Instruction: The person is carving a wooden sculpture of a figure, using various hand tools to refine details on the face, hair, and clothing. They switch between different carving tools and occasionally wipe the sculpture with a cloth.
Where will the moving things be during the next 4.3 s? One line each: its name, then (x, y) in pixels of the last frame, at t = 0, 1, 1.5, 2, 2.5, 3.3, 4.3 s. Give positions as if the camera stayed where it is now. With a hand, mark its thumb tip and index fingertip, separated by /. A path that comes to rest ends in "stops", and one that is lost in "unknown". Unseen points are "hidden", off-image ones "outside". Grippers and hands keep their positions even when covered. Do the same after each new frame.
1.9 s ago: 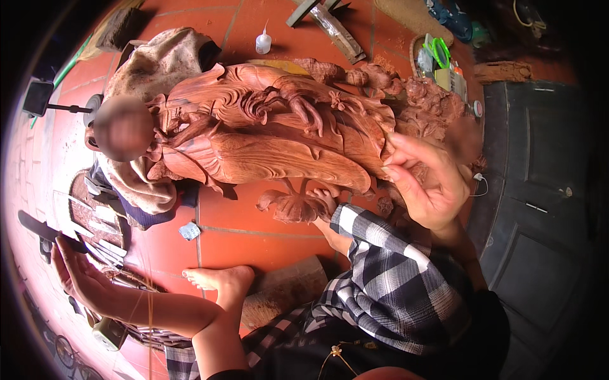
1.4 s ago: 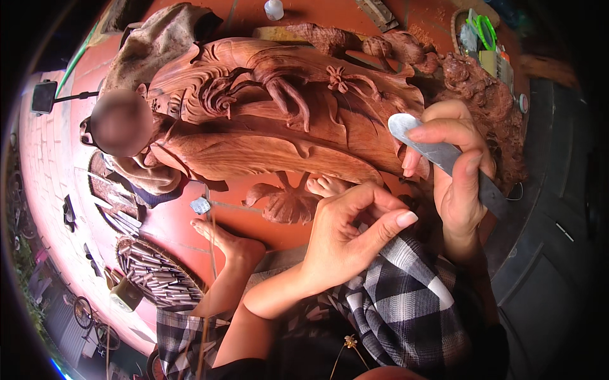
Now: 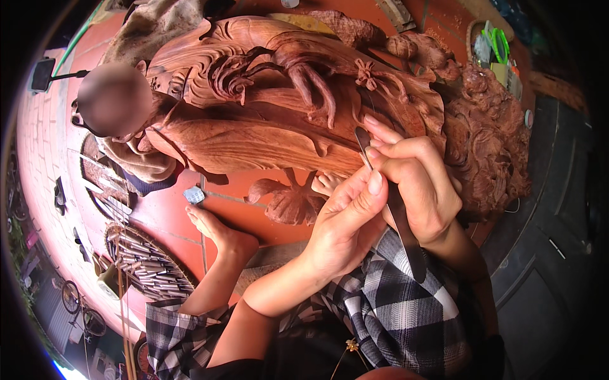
wide round-tipped metal scraper: (392, 204) (397, 195) (396, 191) (398, 189) (400, 189) (455, 174) (414, 185)
left hand: (372, 173)/(405, 146) (365, 174)/(404, 153) (362, 173)/(399, 149) (359, 175)/(398, 149) (367, 175)/(390, 144) (416, 211)/(435, 173) (397, 198)/(415, 170)
right hand: (373, 155)/(378, 153) (376, 155)/(379, 147) (371, 156)/(377, 146) (373, 160)/(376, 146) (374, 160)/(377, 143) (422, 154)/(425, 145) (385, 163)/(383, 150)

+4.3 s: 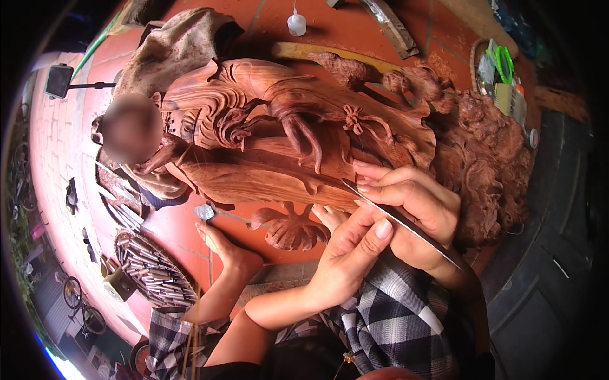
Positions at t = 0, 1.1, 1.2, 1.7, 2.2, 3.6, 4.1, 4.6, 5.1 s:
wide round-tipped metal scraper: (400, 218) (87, 208) (111, 212) hidden hidden hidden hidden hidden hidden
long narrow flat-tipped metal scraper: hidden hidden hidden hidden hidden (436, 184) (411, 227) (378, 243) (373, 239)
left hand: (383, 231)/(405, 203) (98, 206)/(100, 208) (123, 199)/(125, 207) (137, 183)/(139, 190) (137, 164)/(141, 169) (412, 309)/(425, 301) (407, 280)/(397, 256) (348, 208)/(410, 184) (344, 194)/(395, 175)
right hand: (373, 199)/(371, 187) (379, 222)/(387, 203) (371, 214)/(380, 201) (357, 205)/(359, 206) (343, 222)/(345, 218) (411, 185)/(409, 171) (389, 213)/(406, 205) (367, 206)/(360, 193) (357, 192)/(353, 182)

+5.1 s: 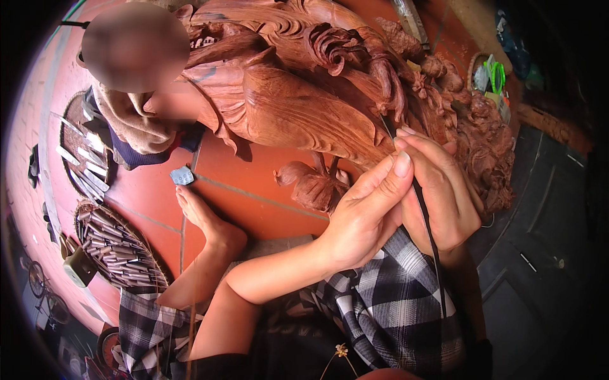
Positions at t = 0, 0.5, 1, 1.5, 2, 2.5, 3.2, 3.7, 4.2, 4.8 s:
long narrow flat-tipped metal scraper: (421, 201) (416, 202) (418, 199) (417, 203) (421, 202) (424, 190) (501, 150) (490, 130) (479, 155) (523, 186)
left hand: (398, 153)/(438, 144) (397, 157)/(436, 147) (395, 161)/(434, 156) (397, 163)/(432, 162) (401, 162)/(435, 158) (393, 161)/(433, 155) (440, 258)/(449, 247) (451, 251)/(468, 196) (446, 236)/(463, 184) (427, 274)/(440, 251)
right hand: (410, 153)/(408, 142) (411, 158)/(405, 138) (413, 163)/(404, 140) (411, 162)/(405, 142) (413, 160)/(406, 141) (409, 163)/(407, 142) (443, 149)/(457, 138) (405, 125)/(407, 114) (402, 126)/(400, 120) (482, 176)/(473, 162)

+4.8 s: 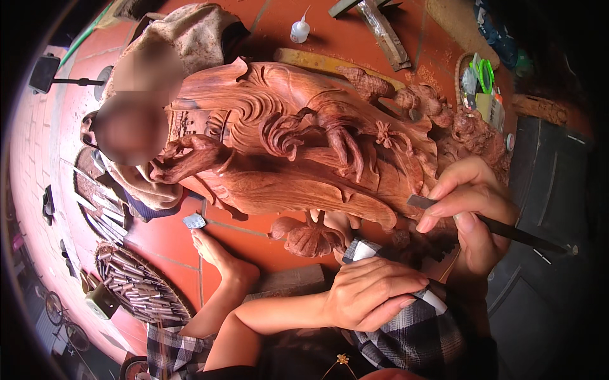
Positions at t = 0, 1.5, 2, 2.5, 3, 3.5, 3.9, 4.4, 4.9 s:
long narrow flat-tipped metal scraper: (490, 224) (444, 225) (388, 238) (375, 249) (384, 255) (393, 250) (382, 219) (530, 229) (513, 209)
left hand: (409, 302)/(418, 283) (396, 263)/(392, 252) (372, 238)/(399, 240) (357, 213)/(409, 193) (353, 220)/(405, 210) (361, 213)/(406, 195) (371, 240)/(417, 209) (467, 278)/(466, 264) (432, 295)/(431, 285)
right hand: (446, 220)/(434, 209) (411, 222)/(410, 203) (385, 227)/(374, 208) (368, 216)/(360, 191) (364, 218)/(356, 195) (374, 217)/(362, 194) (394, 222)/(374, 200) (509, 212)/(519, 195) (495, 214)/(499, 196)

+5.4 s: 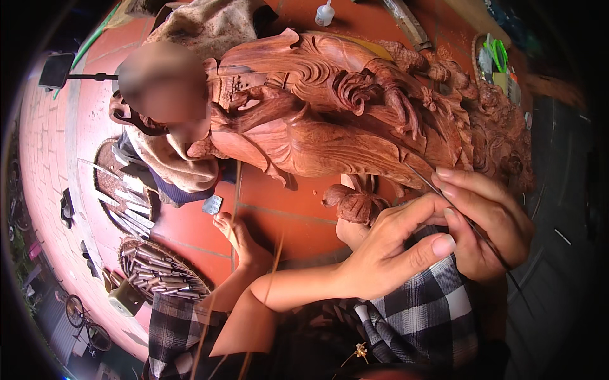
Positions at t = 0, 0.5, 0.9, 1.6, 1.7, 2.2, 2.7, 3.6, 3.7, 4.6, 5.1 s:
long narrow flat-tipped metal scraper: (468, 223) (418, 211) (419, 207) (438, 198) (430, 203) (508, 182) hidden hidden hidden hidden hidden
carved wooden figure sculpture: (343, 114) (343, 114) (343, 114) (343, 114) (343, 114) (343, 114) (341, 145) (320, 126) (315, 132) (337, 149) (330, 157)
left hand: (452, 246)/(454, 215) (382, 175)/(428, 149) (373, 184)/(424, 147) (401, 189)/(438, 155) (403, 188)/(439, 155) (456, 236)/(478, 200) (417, 266)/(435, 250) (388, 230)/(404, 210) (391, 230)/(406, 209) (399, 237)/(411, 216) (401, 243)/(413, 219)
right hand: (449, 203)/(453, 183) (392, 164)/(391, 140) (395, 167)/(389, 141) (393, 176)/(397, 145) (396, 173)/(397, 148) (472, 170)/(471, 147) (546, 120)/(535, 106) (517, 116)/(515, 113) (517, 118)/(516, 114) (524, 134)/(525, 123) (523, 138)/(524, 123)

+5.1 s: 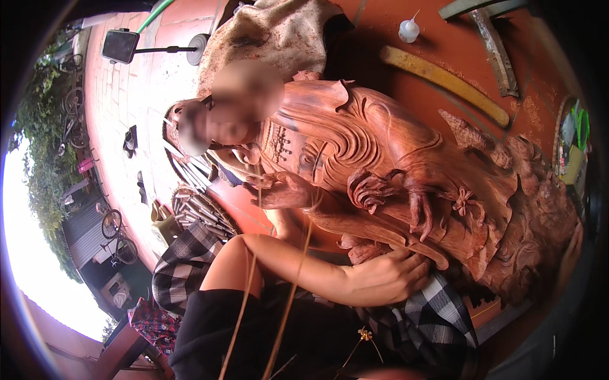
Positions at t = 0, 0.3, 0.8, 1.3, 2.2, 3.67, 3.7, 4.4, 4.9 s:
long narrow flat-tipped metal scraper: hidden hidden hidden (435, 194) (197, 127) stops
small blue sandpaper piece: (265, 185) (265, 185) (265, 185) (265, 185) (265, 185) (357, 274) (357, 270) (270, 288) (235, 222)
carved wooden figure sculpture: (385, 176) (399, 168) (390, 172) stops
left hand: (403, 288)/(424, 273) (404, 286)/(422, 269) (419, 297)/(426, 283) (235, 300)/(224, 286) (241, 159)/(236, 161) (328, 266)/(328, 257) (330, 265)/(330, 255) (281, 262)/(282, 250) (201, 185)/(202, 185)

